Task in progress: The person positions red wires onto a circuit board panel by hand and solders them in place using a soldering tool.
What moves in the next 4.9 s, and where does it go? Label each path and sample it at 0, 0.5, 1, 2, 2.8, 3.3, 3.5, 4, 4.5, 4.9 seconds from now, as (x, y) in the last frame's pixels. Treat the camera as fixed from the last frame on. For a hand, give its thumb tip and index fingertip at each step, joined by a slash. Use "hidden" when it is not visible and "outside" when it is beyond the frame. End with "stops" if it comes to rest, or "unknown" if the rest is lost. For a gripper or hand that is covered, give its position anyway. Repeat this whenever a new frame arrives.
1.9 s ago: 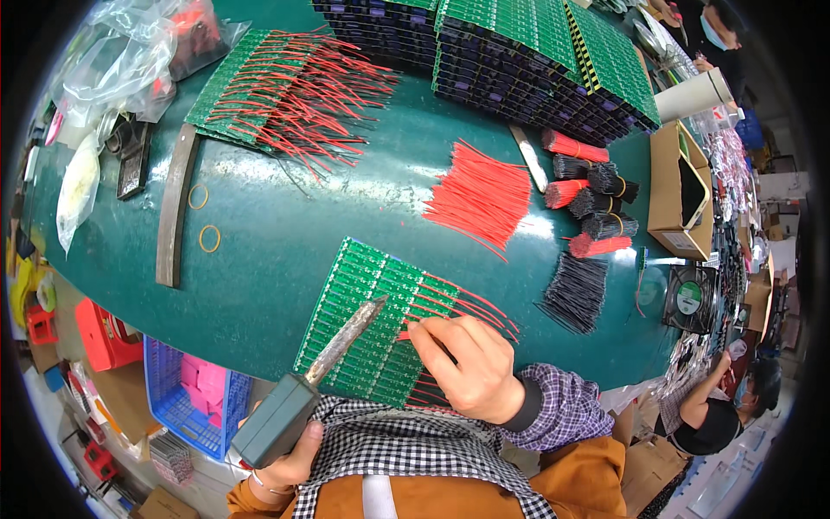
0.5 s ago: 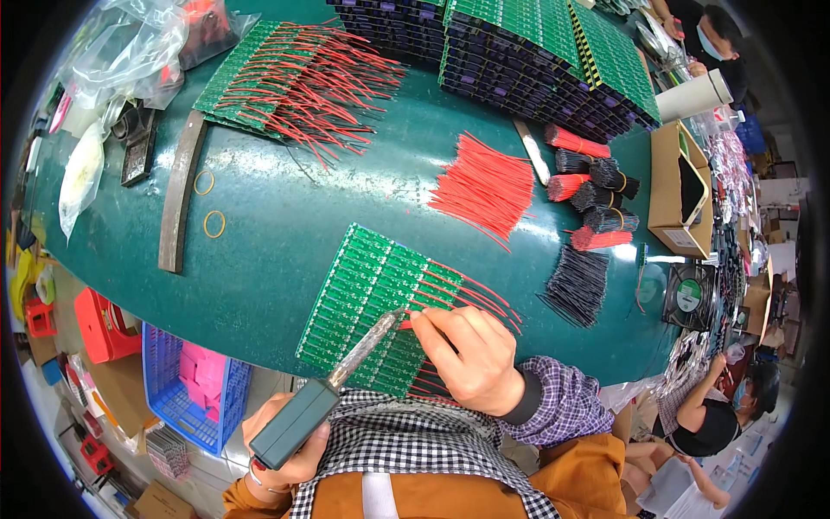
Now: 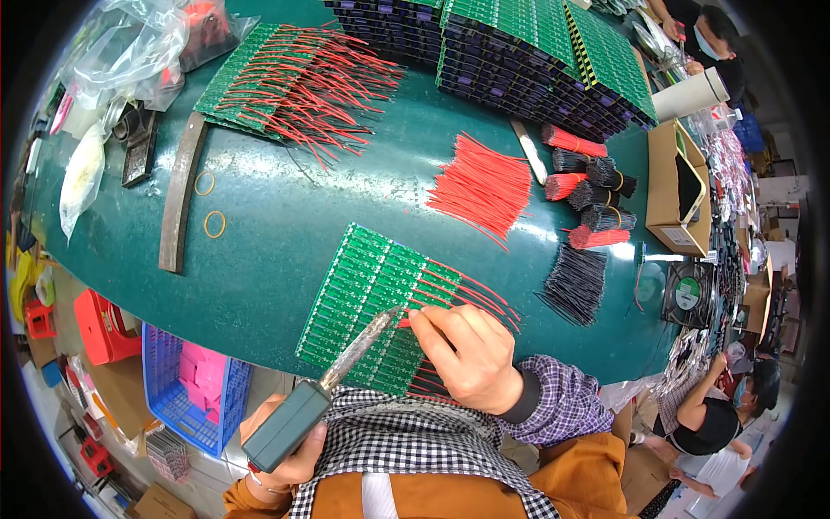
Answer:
small bunch of red wires: (409, 323) (407, 332) (406, 330) (407, 330) (403, 333) (403, 333) (403, 333) stops
right hand: (427, 339)/(418, 314) (424, 341)/(417, 321) (424, 343)/(416, 320) (420, 341)/(414, 322) (420, 355)/(410, 329) (420, 354)/(410, 329) (419, 354)/(410, 330) (415, 357)/(408, 339) stops

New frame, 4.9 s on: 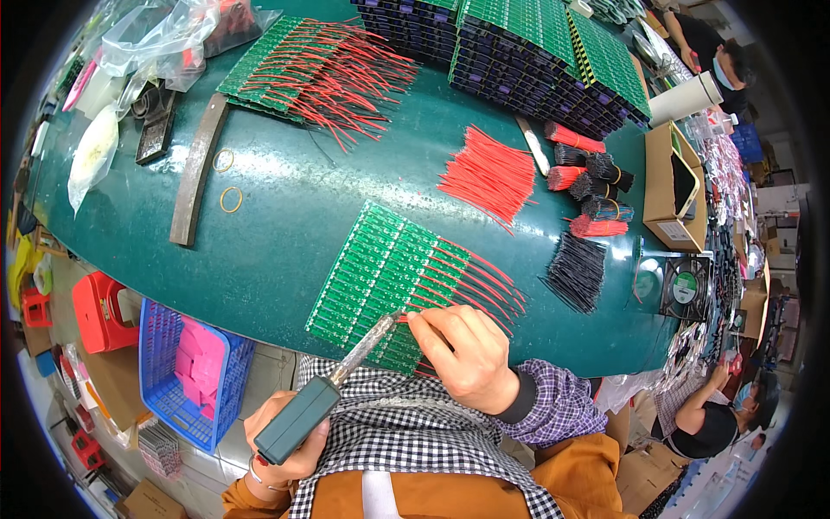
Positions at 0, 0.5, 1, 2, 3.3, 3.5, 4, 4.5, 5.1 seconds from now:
left hand: (324, 423)/(315, 404) (316, 429)/(307, 412) stops
right hand: (421, 337)/(415, 316) (422, 339)/(415, 316) (420, 346)/(412, 324) (421, 348)/(411, 324) (418, 354)/(409, 332) stops

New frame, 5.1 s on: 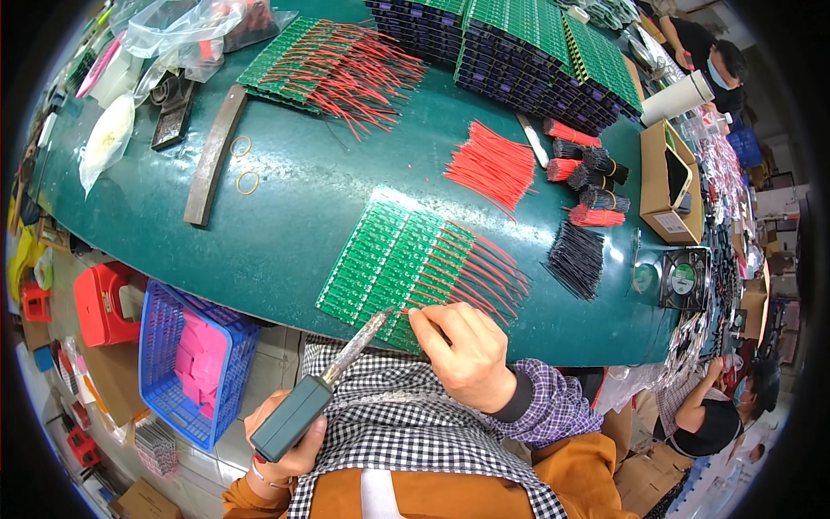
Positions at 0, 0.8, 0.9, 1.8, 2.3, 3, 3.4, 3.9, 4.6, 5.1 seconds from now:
dark green soldering gun: (301, 409) (302, 410) (304, 409) (300, 412) (299, 414) (305, 414) (306, 413) (295, 414) (279, 400) (278, 401)
small bunch of red wires: (407, 311) (404, 319) (403, 320) (402, 318) (404, 331) (403, 327) (404, 326) (406, 325) hidden hidden
right hand: (426, 332)/(416, 313) (421, 340)/(411, 321) (422, 341)/(411, 321) (419, 342)/(409, 320) (422, 346)/(411, 330) (421, 344)/(410, 331) unknown

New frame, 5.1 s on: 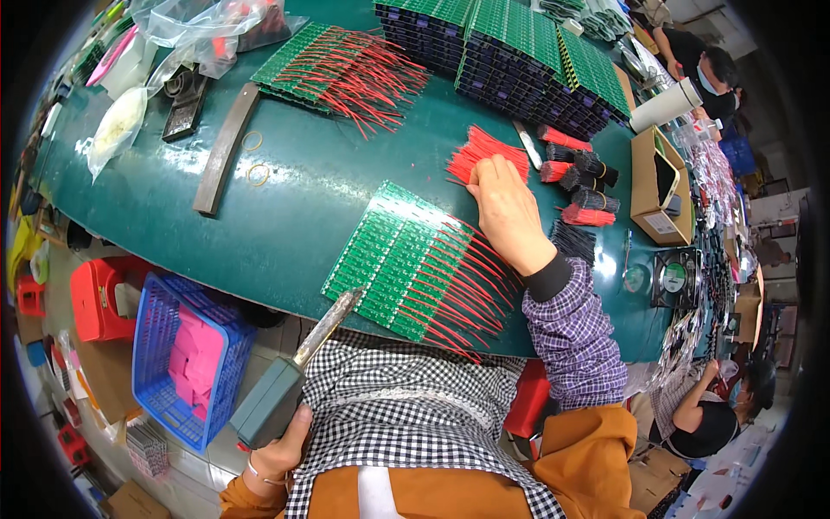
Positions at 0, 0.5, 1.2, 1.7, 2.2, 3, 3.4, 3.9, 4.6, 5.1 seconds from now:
dark green soldering gun: (276, 394) (277, 397) (282, 402) (286, 403) (296, 404) (304, 407) (309, 406) (300, 409) (290, 409) (293, 409)
few red wires: (475, 178) (478, 181) (407, 314) (408, 312) (406, 309) (401, 311) (402, 312) (400, 311) (398, 311) (399, 321)
left hand: (305, 415)/(299, 400) (304, 415)/(298, 402) (307, 419)/(301, 405) (313, 421)/(304, 408) (317, 422)/(308, 408) (321, 429)/(311, 409) (322, 426)/(312, 407) (317, 429)/(308, 410) stops
right hand: (470, 188)/(477, 183) (480, 187)/(481, 182) (415, 322)/(416, 313) (415, 320)/(418, 310) (412, 317)/(418, 310) (409, 322)/(414, 313) (409, 321)/(414, 315) (408, 320)/(414, 315) (407, 321)/(410, 313) (409, 327)/(406, 319)

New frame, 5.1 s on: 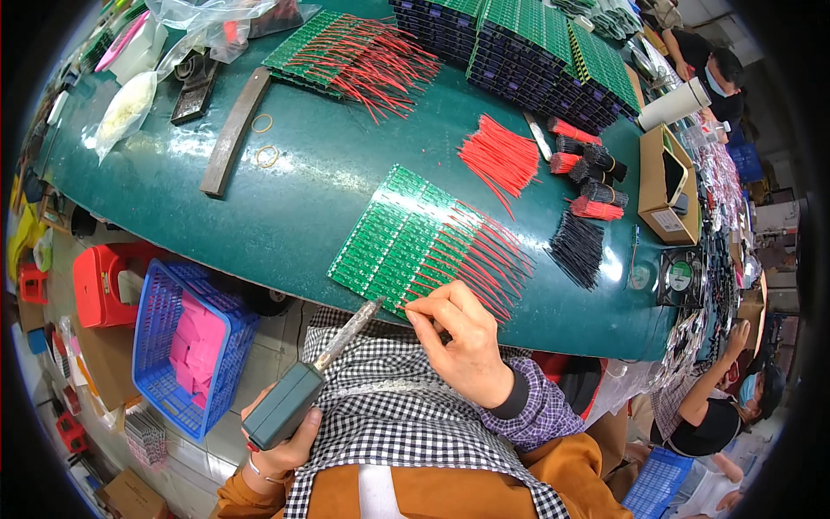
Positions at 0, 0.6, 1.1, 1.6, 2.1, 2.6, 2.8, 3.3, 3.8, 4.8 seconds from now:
dark green soldering gun: (293, 397) (302, 397) (298, 401) (300, 400) (298, 401) (288, 401) (288, 400) (283, 395) (271, 370) (141, 217)
few red wires: (405, 308) (406, 312) (405, 311) (404, 311) (404, 311) (404, 312) (404, 311) (404, 314) (425, 320) hidden
left hand: (313, 418)/(302, 398) (318, 419)/(310, 400) (316, 420)/(308, 403) (315, 419)/(306, 400) (315, 420)/(308, 403) (308, 420)/(299, 402) (309, 418)/(299, 399) (307, 413)/(298, 394) (302, 387)/(296, 371) (171, 226)/(150, 207)
right hand: (415, 314)/(411, 306) (415, 317)/(415, 314) (415, 317)/(415, 313) (412, 319)/(416, 315) (412, 319)/(416, 315) (412, 319)/(418, 317) (412, 318)/(417, 316) (412, 322)/(416, 318) (433, 325)/(432, 320) (500, 159)/(503, 156)

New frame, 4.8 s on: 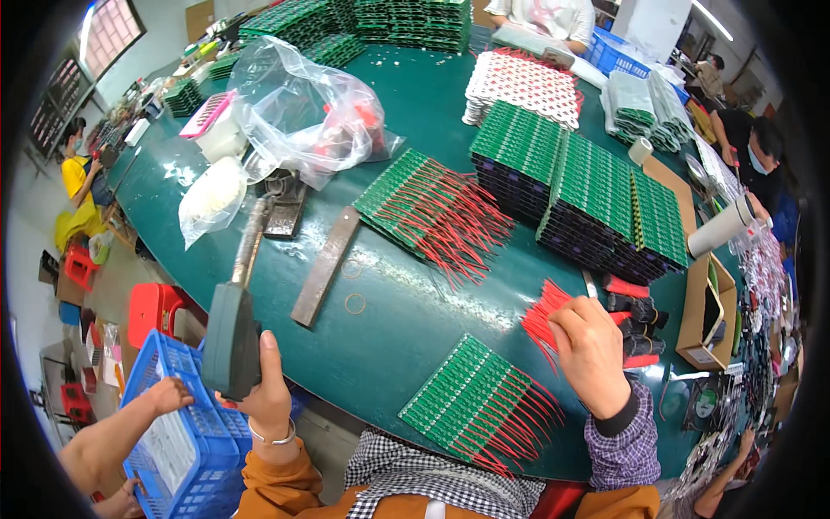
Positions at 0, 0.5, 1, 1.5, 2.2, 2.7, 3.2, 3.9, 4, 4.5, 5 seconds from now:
dark green soldering gun: (233, 327) (244, 271) (278, 320) (289, 323) (311, 335) (310, 339) (353, 376) (388, 419) (391, 421) (395, 424) (390, 428)
small bunch of black wires: hidden hidden hidden (606, 392) (613, 383) (596, 372) (562, 375) (506, 375) stops
left hand: (262, 342)/(242, 320) (269, 286)/(260, 283) (304, 351)/(296, 331) (314, 361)/(303, 338) (343, 371)/(328, 341) (341, 375)/(323, 341) (376, 417)/(364, 379) (398, 449)/(396, 421) (400, 449)/(399, 423) (404, 448)/(402, 426) (401, 452)/(399, 432)
right hand: (553, 326)/(556, 325) (574, 347)/(576, 347) (627, 334)/(629, 331) (607, 390)/(611, 379) (617, 389)/(620, 380) (597, 390)/(601, 386) (580, 387)/(582, 379) (515, 402)/(514, 375) stops

